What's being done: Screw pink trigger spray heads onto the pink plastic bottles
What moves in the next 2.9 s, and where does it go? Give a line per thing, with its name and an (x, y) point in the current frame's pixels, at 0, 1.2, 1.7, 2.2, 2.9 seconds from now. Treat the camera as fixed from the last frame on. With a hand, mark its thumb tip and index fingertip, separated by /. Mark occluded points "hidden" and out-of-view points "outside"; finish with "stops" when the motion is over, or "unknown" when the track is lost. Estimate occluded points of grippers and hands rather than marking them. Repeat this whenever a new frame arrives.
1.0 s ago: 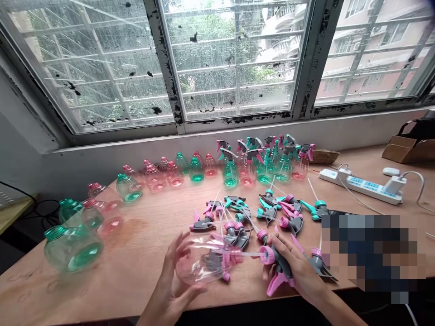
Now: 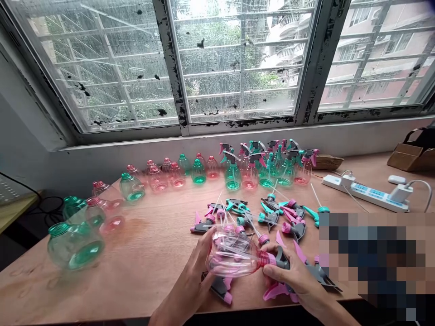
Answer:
clear pink plastic bottle: (233, 254) (235, 266) stops
left hand: (217, 268)/(211, 231) (229, 290)/(209, 235) (232, 306)/(210, 234) (230, 298)/(208, 233) (228, 302)/(210, 234)
right hand: (262, 266)/(261, 253) (265, 267)/(266, 262) (262, 272)/(262, 261) (261, 274)/(261, 265) (261, 269)/(261, 265)

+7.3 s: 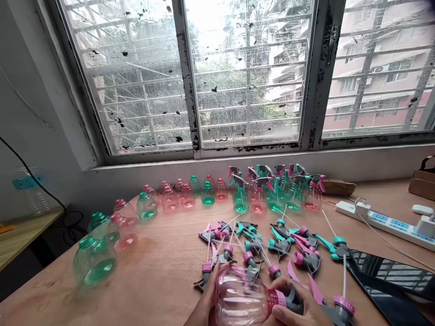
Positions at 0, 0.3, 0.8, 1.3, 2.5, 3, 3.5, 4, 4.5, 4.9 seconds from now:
left hand: (224, 305)/(223, 256) outside/(215, 256) outside/(218, 257) outside/(217, 258) outside/(226, 272) (212, 323)/(229, 276) (217, 311)/(220, 263) (218, 293)/(224, 261) stops
right hand: (275, 307)/(272, 298) (274, 303)/(272, 297) (273, 299)/(273, 296) (273, 300)/(272, 297) (273, 311)/(271, 299) (270, 317)/(270, 301) (272, 313)/(272, 302) stops

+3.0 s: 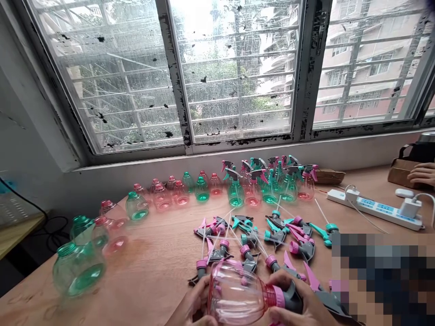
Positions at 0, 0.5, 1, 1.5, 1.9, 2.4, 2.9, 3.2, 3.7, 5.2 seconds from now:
left hand: outside/(226, 273) (214, 311)/(216, 261) (215, 293)/(220, 258) (219, 291)/(221, 253) (218, 293)/(221, 255) (214, 291)/(220, 259) (213, 283)/(222, 258) (217, 283)/(224, 258) (215, 316)/(222, 265) outside/(221, 262)

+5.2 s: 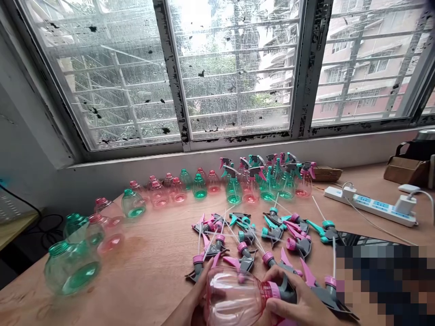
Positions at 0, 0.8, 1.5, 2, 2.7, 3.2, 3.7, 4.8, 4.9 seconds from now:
left hand: outside/(218, 259) (210, 305)/(214, 258) (209, 301)/(217, 254) (214, 300)/(219, 253) (215, 324)/(216, 254) outside/(212, 254) outside/(216, 257) (209, 301)/(214, 256) (210, 291)/(216, 256)

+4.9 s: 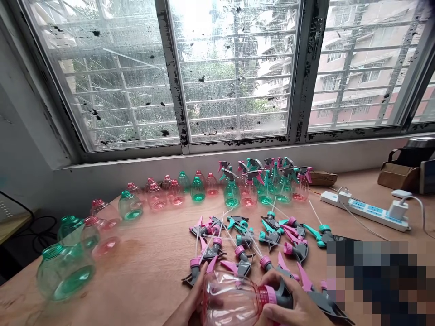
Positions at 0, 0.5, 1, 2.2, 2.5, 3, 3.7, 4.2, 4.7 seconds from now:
left hand: (207, 296)/(214, 260) (206, 311)/(214, 260) (203, 312)/(209, 260) (209, 272)/(221, 256) (212, 302)/(216, 261) (203, 317)/(216, 267) (198, 304)/(211, 261) (205, 310)/(212, 260) (210, 323)/(220, 270)

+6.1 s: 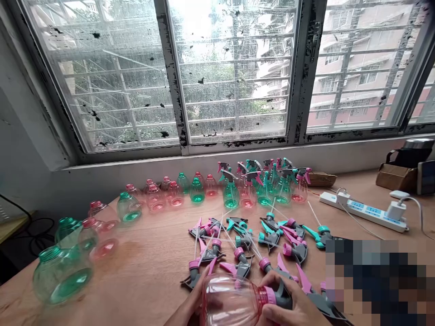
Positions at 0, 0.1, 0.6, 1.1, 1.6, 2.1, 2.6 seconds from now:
left hand: (207, 280)/(219, 257) (210, 293)/(218, 256) (205, 296)/(212, 263) (204, 294)/(214, 263) (207, 283)/(220, 264) (205, 279)/(220, 264) (202, 296)/(219, 266)

